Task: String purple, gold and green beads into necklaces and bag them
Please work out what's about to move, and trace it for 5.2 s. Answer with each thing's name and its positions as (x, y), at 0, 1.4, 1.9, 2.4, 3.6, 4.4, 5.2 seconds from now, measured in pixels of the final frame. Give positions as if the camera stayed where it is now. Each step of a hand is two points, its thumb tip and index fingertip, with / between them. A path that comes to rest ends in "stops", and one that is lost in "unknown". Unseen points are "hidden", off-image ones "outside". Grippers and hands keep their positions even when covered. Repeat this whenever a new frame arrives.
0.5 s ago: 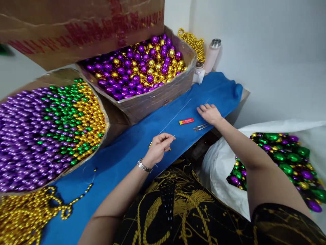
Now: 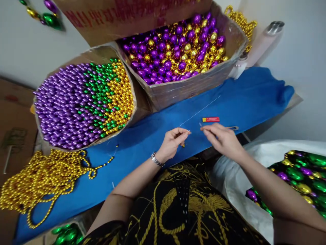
long beading needle: (201, 125) (194, 136) (194, 136) (190, 136) (133, 61) (131, 125) (144, 117)
short gold bead strand with thread: (183, 144) (181, 146) (181, 145) (184, 145) (202, 108) stops
small green bead: hidden hidden hidden hidden hidden (101, 117) (111, 106)
left hand: (189, 134)/(189, 134) (189, 135)/(189, 135) (189, 135)/(190, 135) (190, 132)/(187, 134) (148, 143)/(149, 142) (96, 116)/(104, 112) (107, 105)/(111, 102)
right hand: (206, 131)/(201, 128) (198, 139)/(194, 141) (197, 139)/(194, 141) (192, 141)/(189, 140) (147, 100)/(151, 98) (144, 132)/(140, 131) (158, 124)/(153, 121)

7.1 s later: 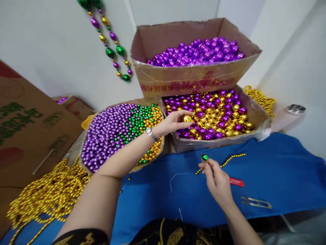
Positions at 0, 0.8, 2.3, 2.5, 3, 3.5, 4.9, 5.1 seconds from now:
long beading needle: (203, 150) (174, 153) (173, 154) (171, 155) (171, 155) (171, 155) (164, 165) (156, 165)
small green bead: (205, 157) (188, 159) (189, 164) (187, 163) (187, 164) (187, 165) (179, 166) (176, 173)
gold oval bead: (188, 119) (169, 141) (186, 157) (184, 157) (184, 157) (184, 158) (176, 162) (177, 168)
small light purple bead: hidden hidden hidden hidden hidden hidden (154, 160) (156, 172)
left hand: (192, 125)/(195, 116) (160, 148)/(159, 135) (140, 143)/(144, 144) (141, 143)/(145, 144) (142, 144)/(146, 143) (139, 141)/(142, 139) (153, 159)/(154, 156) (155, 167)/(157, 164)
right hand: (206, 166)/(202, 161) (185, 167)/(182, 163) (180, 171)/(178, 168) (179, 170)/(176, 168) (179, 170)/(176, 168) (179, 171)/(176, 168) (174, 173)/(173, 169) (173, 174)/(171, 164)

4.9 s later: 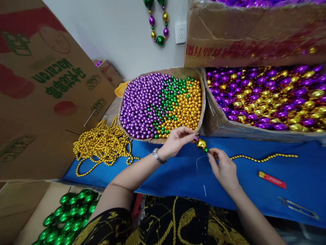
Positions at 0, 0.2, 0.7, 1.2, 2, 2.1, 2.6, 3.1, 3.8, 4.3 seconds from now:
long beading needle: (203, 146) (200, 143) (182, 153) (169, 159) (152, 173) (154, 172) (165, 162) (170, 157) (184, 167) (189, 148)
small green bead: (206, 150) (207, 155) (210, 162) (213, 169) (213, 169) (213, 169) (213, 169) (213, 169) (213, 169) hidden
gold oval bead: (201, 144) (206, 151) hidden hidden (208, 170) stops
small light purple bead: (196, 138) (203, 149) hidden hidden hidden hidden hidden hidden hidden (202, 168)
large green oval bead: hidden hidden hidden hidden (107, 175) (122, 169) (139, 159) (153, 149) (172, 160) (197, 154)
left hand: (196, 137)/(195, 134) (199, 145)/(200, 143) (151, 181)/(153, 174) (106, 199)/(103, 195) (108, 181)/(111, 160) (125, 173)/(127, 155) (141, 168)/(143, 149) (156, 161)/(158, 140) (174, 179)/(177, 151) (183, 128)/(185, 127)

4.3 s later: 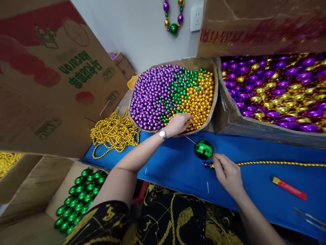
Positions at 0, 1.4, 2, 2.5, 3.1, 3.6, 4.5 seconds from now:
long beading needle: (195, 143) (204, 150) (202, 153) (223, 140) (229, 138) (207, 139) (201, 143)
large green oval bead: (203, 150) (201, 147) (200, 150) (212, 159) stops
purple oval bead: hidden hidden hidden hidden (240, 105) (184, 125) (188, 133)
left hand: (191, 122)/(193, 121) (196, 142)/(195, 141) (195, 145)/(194, 144) (251, 112)/(254, 122) (242, 111)/(256, 101) (186, 130)/(192, 119) (190, 140)/(192, 128)
right hand: (214, 159)/(210, 158) (210, 159)/(206, 161) (208, 161)/(205, 160) (222, 154)/(213, 150) (233, 160)/(225, 151) (217, 157)/(213, 149) (212, 156)/(207, 150)

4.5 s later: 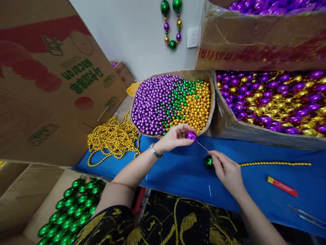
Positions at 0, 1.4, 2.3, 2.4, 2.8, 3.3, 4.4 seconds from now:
long beading needle: (202, 146) (212, 143) (207, 138) (206, 138) (205, 138) (217, 138) (211, 139)
purple oval bead: (191, 136) (208, 138) (211, 145) (210, 145) (210, 145) (223, 149) (217, 148)
small green bead: hidden hidden (194, 122) (195, 123) (194, 127) (219, 142) (212, 141)
left hand: (193, 143)/(194, 132) (192, 133)/(195, 125) (195, 119)/(196, 121) (194, 121)/(196, 122) (195, 125)/(199, 125) (241, 103)/(247, 99) (206, 117)/(204, 115)
right hand: (213, 158)/(208, 152) (217, 155)/(213, 151) (218, 155)/(214, 151) (217, 155)/(213, 151) (218, 156)/(214, 151) (227, 158)/(222, 157) (225, 160)/(220, 155)

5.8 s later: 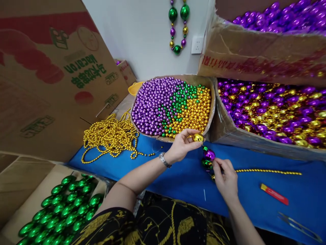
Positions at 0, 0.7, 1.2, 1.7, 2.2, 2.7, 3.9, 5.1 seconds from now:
long beading needle: (205, 148) (208, 151) (215, 147) (210, 149) (200, 150) (201, 151) (195, 156) (169, 157)
purple oval bead: (209, 155) (210, 157) (215, 157) (211, 157) (203, 157) (204, 158) (186, 170) (181, 172)
small green bead: (205, 149) (208, 152) (215, 150) (211, 151) (201, 151) (202, 152) hidden hidden
gold oval bead: (198, 138) (206, 144) (213, 141) (207, 142) (195, 142) (195, 143) (184, 162) (176, 177)
small light purple bead: hidden hidden hidden hidden (187, 130) (187, 133) (181, 162) (164, 170)
left hand: (203, 145)/(199, 134) (196, 143)/(199, 130) (178, 118)/(180, 118) (177, 114)/(179, 114) (189, 130)/(191, 128) (188, 134)/(193, 130) (188, 152)/(186, 152) (160, 149)/(162, 143)
right hand: (214, 163)/(212, 160) (209, 164)/(209, 163) (215, 166)/(215, 163) (213, 165)/(213, 163) (208, 167)/(206, 165) (211, 169)/(209, 166) (206, 164)/(202, 157) (178, 165)/(175, 164)

